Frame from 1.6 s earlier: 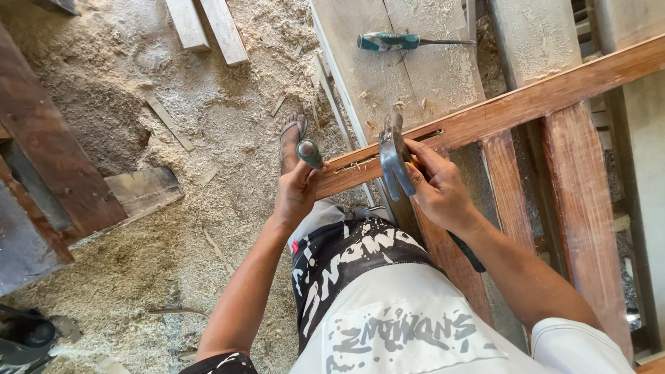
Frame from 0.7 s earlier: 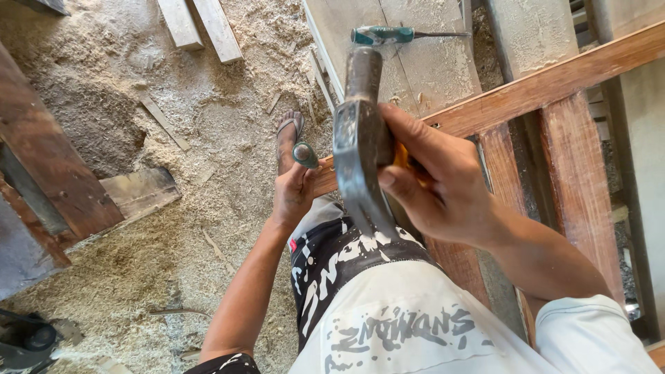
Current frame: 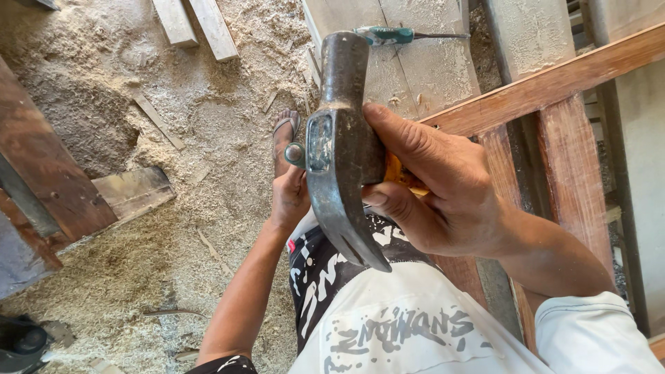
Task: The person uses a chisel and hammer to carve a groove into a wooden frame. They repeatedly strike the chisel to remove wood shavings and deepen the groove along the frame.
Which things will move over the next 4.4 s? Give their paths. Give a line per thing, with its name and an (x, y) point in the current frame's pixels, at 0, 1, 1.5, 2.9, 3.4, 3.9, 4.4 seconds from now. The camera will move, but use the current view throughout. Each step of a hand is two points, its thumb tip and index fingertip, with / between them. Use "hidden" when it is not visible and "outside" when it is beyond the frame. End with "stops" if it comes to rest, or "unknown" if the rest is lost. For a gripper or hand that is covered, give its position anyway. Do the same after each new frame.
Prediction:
claw hammer with yellow and black handle: (351, 148) (322, 179) (440, 163) (435, 176) (463, 173) (467, 173) (465, 185)
chisel with dark green handle: (296, 156) (246, 175) (221, 185) (251, 154) (247, 140) (251, 153) (260, 175)
left hand: (315, 170)/(318, 145) (327, 168)/(330, 163) (256, 174)/(255, 172) (281, 147)/(280, 145) (277, 144)/(279, 144) (284, 150)/(283, 146) (290, 172)/(285, 170)
right hand: (368, 195)/(378, 105) (333, 194)/(321, 130) (419, 175)/(439, 163) (428, 183)/(443, 178) (458, 182)/(467, 172) (451, 172)/(465, 171) (446, 185)/(459, 186)

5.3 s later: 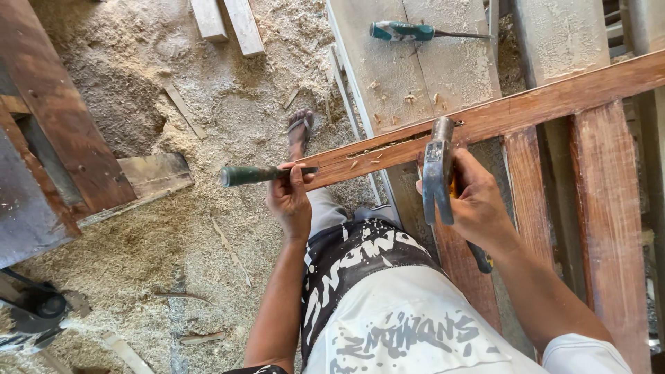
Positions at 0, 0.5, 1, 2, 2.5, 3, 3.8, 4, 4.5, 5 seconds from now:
claw hammer with yellow and black handle: (439, 175) (421, 160) (402, 152) (367, 137) (346, 121) (430, 129) (414, 150) (403, 149) (336, 148) (303, 150)
chisel with dark green handle: (264, 175) (303, 142) (316, 140) (316, 144) (308, 148) (301, 151) (302, 144) (303, 142) (310, 148) hidden
left hand: (298, 171)/(296, 167) (320, 156)/(320, 149) (325, 154)/(325, 148) (326, 152)/(326, 144) (327, 158)/(325, 157) (319, 149)/(321, 145) (317, 159)/(319, 153) (317, 157)/(319, 151) (325, 158)/(320, 154) (330, 164)/(320, 162)
right hand: (421, 188)/(427, 175) (420, 182)/(423, 159) (400, 175)/(410, 136) (379, 176)/(387, 109) (359, 163)/(367, 109) (434, 132)/(434, 95) (416, 164)/(419, 125) (407, 167)/(411, 126) (347, 170)/(352, 116) (322, 170)/(318, 124)

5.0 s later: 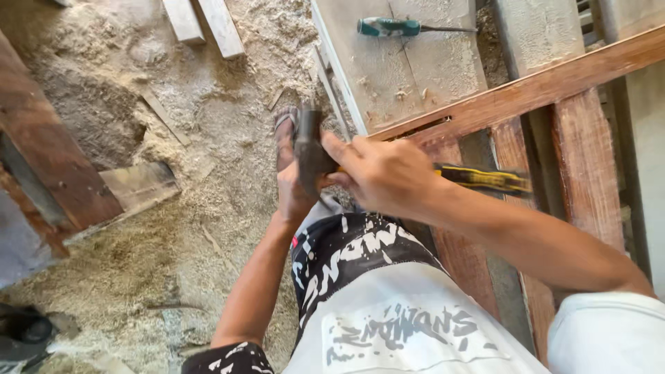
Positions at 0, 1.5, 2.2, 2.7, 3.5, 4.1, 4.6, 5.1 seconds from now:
claw hammer with yellow and black handle: (316, 156) (394, 152) (316, 154) (326, 164) (430, 191) (379, 261) (308, 234) (206, 156)
chisel with dark green handle: hidden (302, 156) hidden hidden (417, 86) (416, 80) stops
narrow chisel with teal and white handle: (410, 28) (410, 28) (410, 28) (410, 28) (410, 28) (421, 27) (414, 20) (274, 132)
left hand: (333, 167)/(323, 165) (313, 165)/(316, 160) (323, 168)/(324, 161) (326, 167)/(326, 163) (398, 95)/(398, 89) (383, 28)/(408, 42) (409, 22)/(416, 32) (261, 122)/(280, 134)
right hand: (335, 175)/(330, 129) (403, 171)/(393, 136) (333, 173)/(330, 120) (343, 168)/(340, 123) (437, 190)/(433, 181) (380, 267)/(383, 257) (308, 230)/(312, 233) (235, 142)/(229, 160)

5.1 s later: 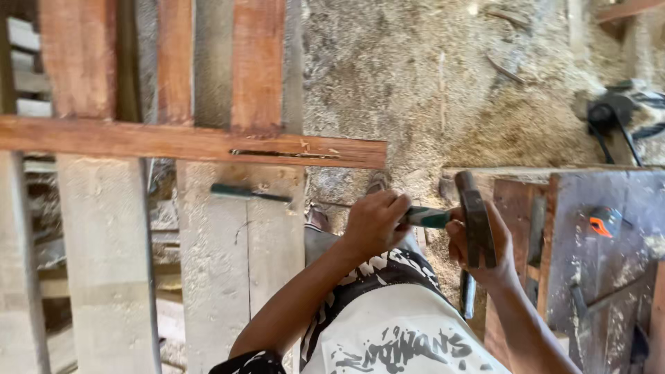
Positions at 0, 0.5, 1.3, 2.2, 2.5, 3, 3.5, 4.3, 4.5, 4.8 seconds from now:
claw hammer with yellow and black handle: (474, 223) (523, 247) (498, 212) (496, 204) (497, 200) (519, 192) (538, 202) (526, 199) (541, 229) (534, 232)
narrow chisel with teal and white handle: (414, 215) (457, 209) (439, 181) (437, 178) (436, 174) (431, 177) (430, 171) (424, 177) (410, 208) (453, 150)
left hand: (411, 222)/(405, 210) (452, 218)/(452, 201) (448, 180)/(436, 177) (448, 180)/(433, 179) (448, 175)/(434, 174) (439, 176)/(428, 172) (436, 170)/(426, 165) (432, 178)/(419, 177) (430, 197)/(415, 198) (454, 169)/(440, 169)
right hand: (450, 224)/(457, 212) (483, 231)/(496, 221) (466, 200)/(479, 188) (464, 193)/(482, 181) (464, 190)/(481, 177) (516, 186)/(522, 183) (532, 193)/(535, 173) (539, 203)/(515, 196) (549, 228)/(534, 223) (539, 235)/(534, 228)

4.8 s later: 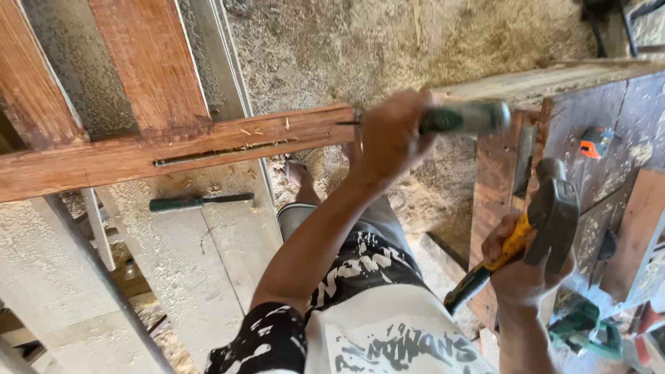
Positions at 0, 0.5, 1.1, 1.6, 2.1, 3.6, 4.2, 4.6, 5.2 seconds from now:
claw hammer with yellow and black handle: (535, 223) (531, 222) (530, 224) (532, 228) (541, 235) (526, 211) (589, 212) (586, 140) (457, 61)
narrow chisel with teal and white handle: (434, 119) (412, 170) (411, 173) (410, 174) (409, 172) (397, 168) (414, 126) (249, 229) (269, 185)
left hand: (437, 141)/(420, 142) (426, 159)/(412, 158) (419, 163)/(410, 158) (421, 164)/(411, 160) (423, 158)/(410, 159) (410, 162)/(396, 162) (442, 130)/(425, 121) (268, 193)/(262, 210) (274, 149)/(273, 159)
right hand: (542, 232)/(534, 214) (538, 227)/(529, 204) (554, 227)/(522, 210) (542, 229)/(513, 227) (550, 238)/(532, 229) (528, 212)/(513, 209) (600, 214)/(570, 217) (593, 142)/(588, 107) (474, 55)/(442, 32)

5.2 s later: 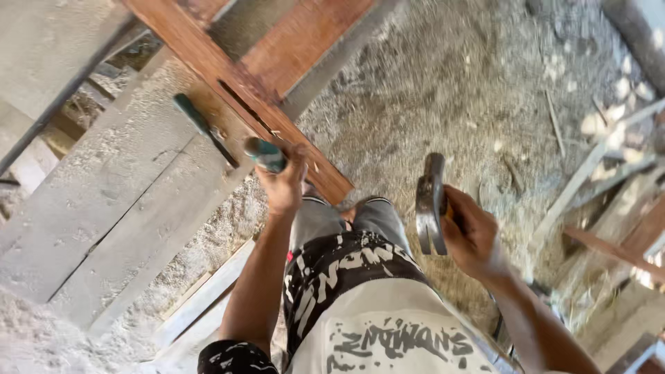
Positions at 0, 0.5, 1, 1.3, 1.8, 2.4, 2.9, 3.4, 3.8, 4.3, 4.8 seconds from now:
claw hammer with yellow and black handle: (432, 206) (453, 172) (387, 144) (359, 136) (300, 116) (272, 146) (299, 27) (404, 87) (377, 71) (325, 119) (319, 129)
narrow chisel with teal and white handle: (272, 159) (283, 168) (277, 162) (281, 159) (301, 154) (303, 162) (246, 204) (324, 175) (250, 198) (284, 156) (281, 155)
left hand: (300, 145)/(292, 149) (305, 152)/(302, 165) (296, 143)/(301, 157) (300, 141)/(303, 154) (322, 148)/(319, 145) (315, 145)/(310, 145) (265, 186)/(261, 190) (330, 189)/(314, 178) (261, 199)/(250, 200) (300, 138)/(300, 149) (297, 135)/(300, 151)
right hand: (442, 210)/(438, 186) (466, 183)/(448, 162) (403, 152)/(386, 133) (376, 142)/(356, 122) (334, 129)/(302, 88) (302, 147)/(272, 130) (327, 35)/(295, 17) (423, 95)/(394, 73) (396, 80)/(369, 60) (352, 125)/(325, 95) (342, 136)/(312, 110)

